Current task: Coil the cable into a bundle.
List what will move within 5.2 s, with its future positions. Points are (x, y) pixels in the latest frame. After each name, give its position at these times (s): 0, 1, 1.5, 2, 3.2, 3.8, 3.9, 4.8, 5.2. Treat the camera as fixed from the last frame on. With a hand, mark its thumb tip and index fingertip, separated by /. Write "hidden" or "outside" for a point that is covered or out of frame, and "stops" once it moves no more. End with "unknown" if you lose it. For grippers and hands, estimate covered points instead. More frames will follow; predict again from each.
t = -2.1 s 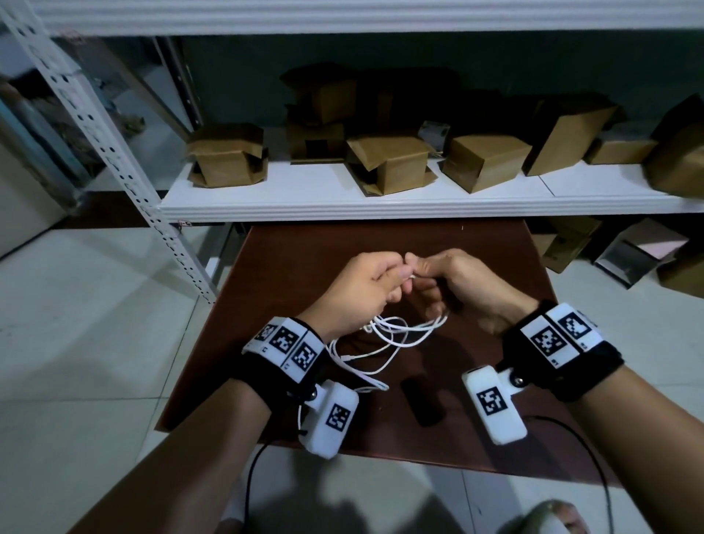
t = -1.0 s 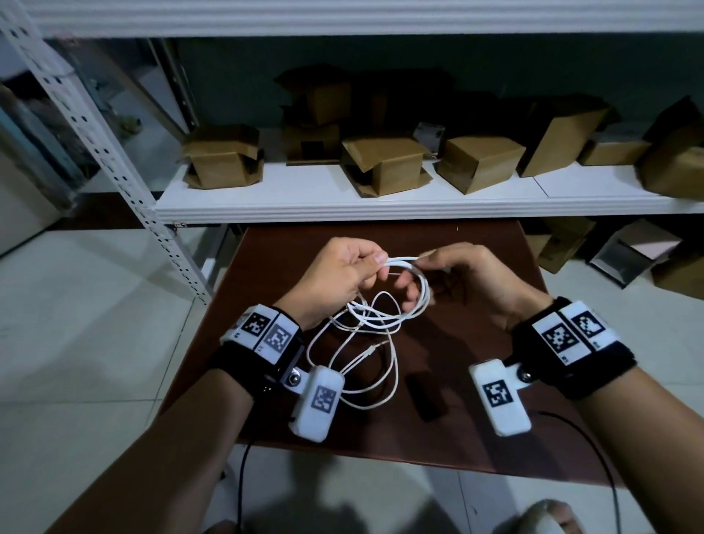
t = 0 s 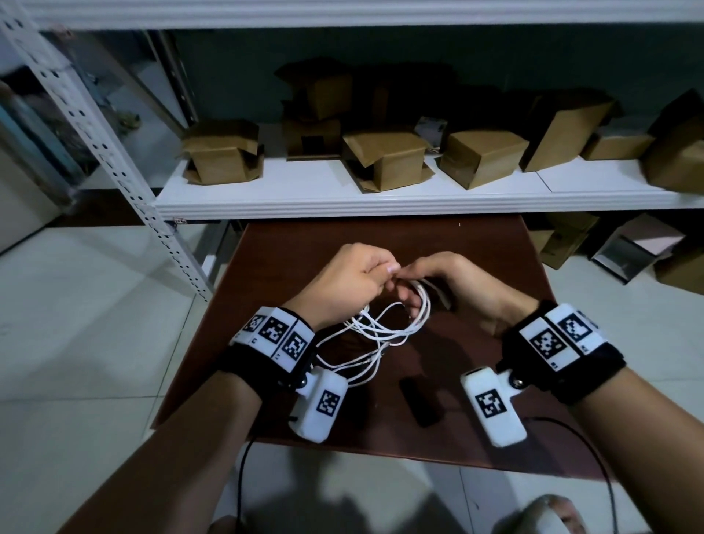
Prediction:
white cable: (385, 325) (385, 327) (397, 304) (391, 300) (391, 304) (391, 295) (393, 286) (484, 227) (438, 250)
left hand: (392, 267)/(389, 290) (399, 256)/(394, 278) (394, 241)/(395, 269) (376, 236)/(380, 261) (397, 250)/(394, 269) (383, 295)/(391, 283) (373, 283)/(382, 284) (302, 310)/(320, 307) (356, 328)/(350, 278)
right hand: (398, 274)/(392, 292) (396, 241)/(410, 270) (413, 223)/(447, 243) (419, 237)/(446, 252) (424, 222)/(463, 246) (424, 227)/(460, 246) (429, 224)/(465, 245) (553, 175)/(587, 202) (488, 195)/(520, 219)

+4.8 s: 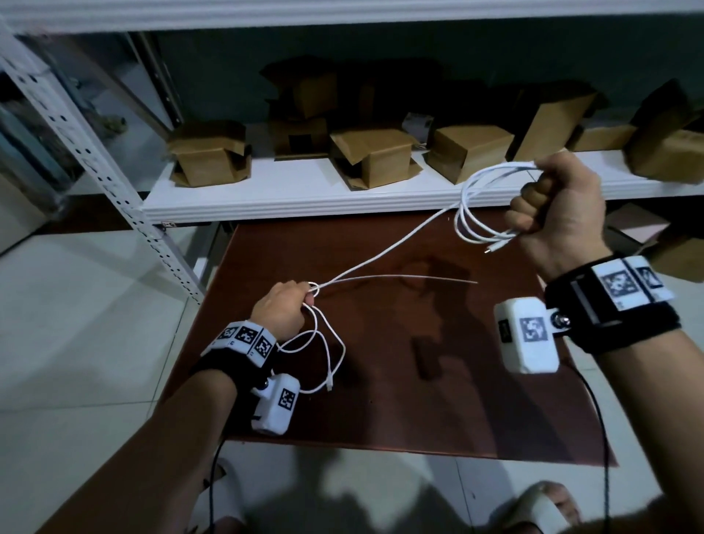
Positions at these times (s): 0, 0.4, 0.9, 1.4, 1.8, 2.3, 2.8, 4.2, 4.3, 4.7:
white cable: (468, 220) (423, 245) (394, 266) (397, 264) (392, 267) (388, 268) (376, 273) (389, 265) (391, 263) (396, 262)
left hand: (292, 309)/(310, 306) (347, 325)/(339, 276) (390, 245)/(395, 256) (384, 235)/(396, 246) (378, 229)/(356, 252) (371, 233)/(359, 258) (358, 234)/(339, 252) (346, 221)/(390, 244) (351, 231)/(395, 239) (377, 282)/(401, 230)
right hand: (531, 167)/(564, 193) (468, 189)/(500, 211) (424, 210)/(459, 229) (428, 209)/(461, 234) (412, 208)/(446, 241) (425, 211)/(445, 241) (404, 227)/(422, 254) (419, 237)/(451, 239) (421, 236)/(452, 239) (429, 231)/(457, 240)

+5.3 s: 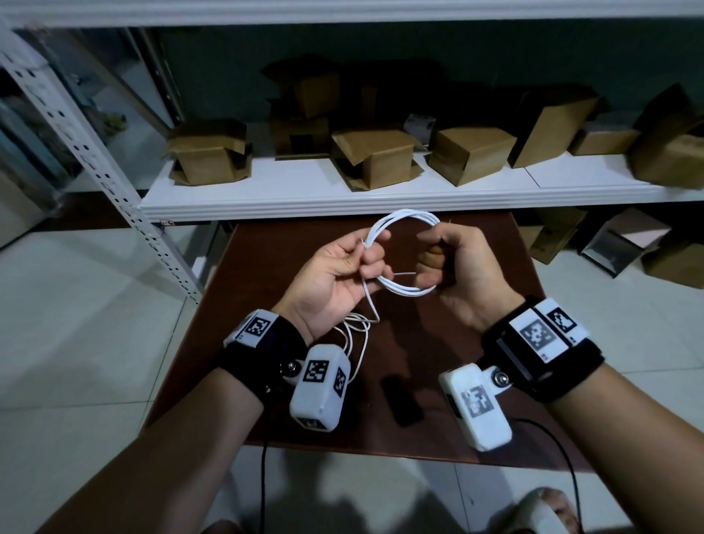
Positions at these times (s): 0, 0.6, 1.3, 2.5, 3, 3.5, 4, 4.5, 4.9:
white cable: (394, 266) (387, 332) (385, 299) (383, 287) (370, 298) (366, 325) (386, 297) (380, 308) (374, 329)
left hand: (369, 253)/(388, 240) (384, 291)/(385, 269) (377, 240)/(373, 266) (363, 216)/(378, 249) (359, 232)/(355, 255) (390, 255)/(376, 285) (375, 232)/(374, 261) (382, 243)/(366, 271) (394, 268)/(374, 293)
right hand: (421, 242)/(451, 247) (375, 271)/(381, 311) (400, 231)/(420, 258) (418, 209)/(452, 245) (395, 231)/(418, 267) (382, 279)/(399, 292) (417, 242)/(447, 251) (395, 268)/(412, 278) (385, 300)/(395, 310)

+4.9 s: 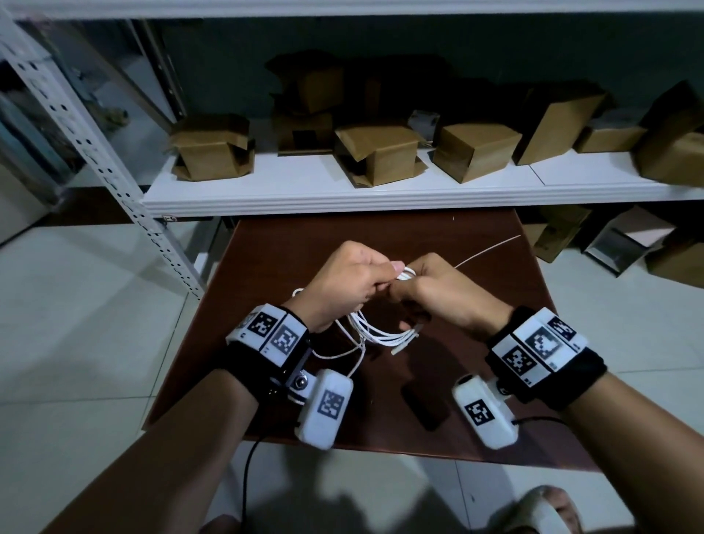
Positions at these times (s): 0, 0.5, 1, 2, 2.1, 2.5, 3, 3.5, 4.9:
white cable: (378, 326) (381, 331) (385, 312) (399, 276) (399, 276) (396, 282) (416, 257) (440, 242) (393, 287)
left hand: (399, 264)/(378, 289) (410, 264)/(384, 291) (405, 252)/(389, 272) (370, 268)/(357, 289) (372, 268)/(362, 291) (367, 267)/(367, 269) (329, 278)/(330, 267) (304, 302)/(303, 296) (417, 260)/(409, 257)
right hand: (389, 296)/(400, 307) (387, 300)/(399, 307) (401, 271)/(397, 270) (426, 247)/(419, 243) (426, 246)/(420, 240) (419, 253)/(414, 251) (449, 225)/(444, 222) (477, 212)/(494, 214) (408, 264)/(396, 266)

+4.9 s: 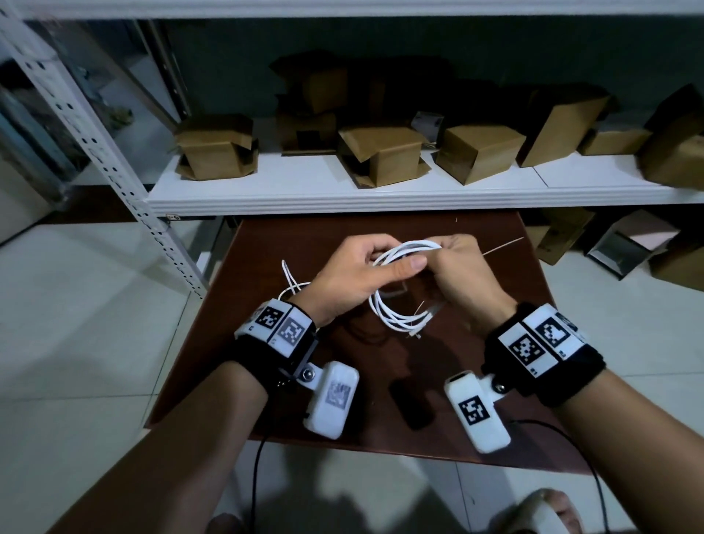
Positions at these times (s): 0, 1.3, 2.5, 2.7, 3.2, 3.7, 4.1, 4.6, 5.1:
white cable: (396, 288) (398, 272) (411, 261) (408, 260) (407, 264) (403, 268) (397, 266) (396, 276) (408, 311)
left hand: (420, 261)/(412, 258) (391, 231)/(391, 255) (414, 296)/(406, 258) (405, 288)/(402, 255) (403, 279)/(396, 258) (403, 285)/(388, 268) (394, 282)/(381, 261) (386, 292)/(380, 269) (388, 317)/(386, 293)
right hand: (411, 266)/(399, 267) (419, 253)/(439, 251) (439, 241)/(456, 234) (437, 243)/(456, 235) (435, 246)/(443, 240) (432, 251)/(440, 246) (421, 247)/(421, 241) (414, 261)/(424, 261) (397, 291)/(416, 292)

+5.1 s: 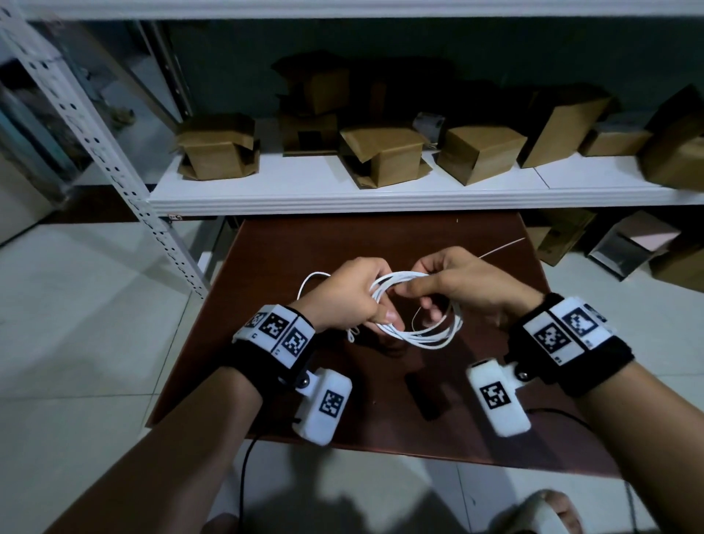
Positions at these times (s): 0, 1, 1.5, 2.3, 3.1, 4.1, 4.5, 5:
white cable: (409, 310) (407, 273) (405, 261) (400, 277) (397, 279) (401, 281) (406, 282) (399, 301)
left hand: (389, 317)/(387, 293) (397, 275)/(396, 257) (389, 248)/(399, 259) (379, 242)/(386, 254) (353, 258)/(380, 252) (388, 253)/(395, 264) (391, 235)/(402, 248) (385, 237)/(382, 266)
right hand: (399, 291)/(417, 292) (429, 239)/(460, 247) (433, 230)/(464, 244) (441, 233)/(472, 248) (435, 237)/(453, 250) (430, 241)/(454, 254) (438, 237)/(464, 256) (415, 257)/(441, 261)

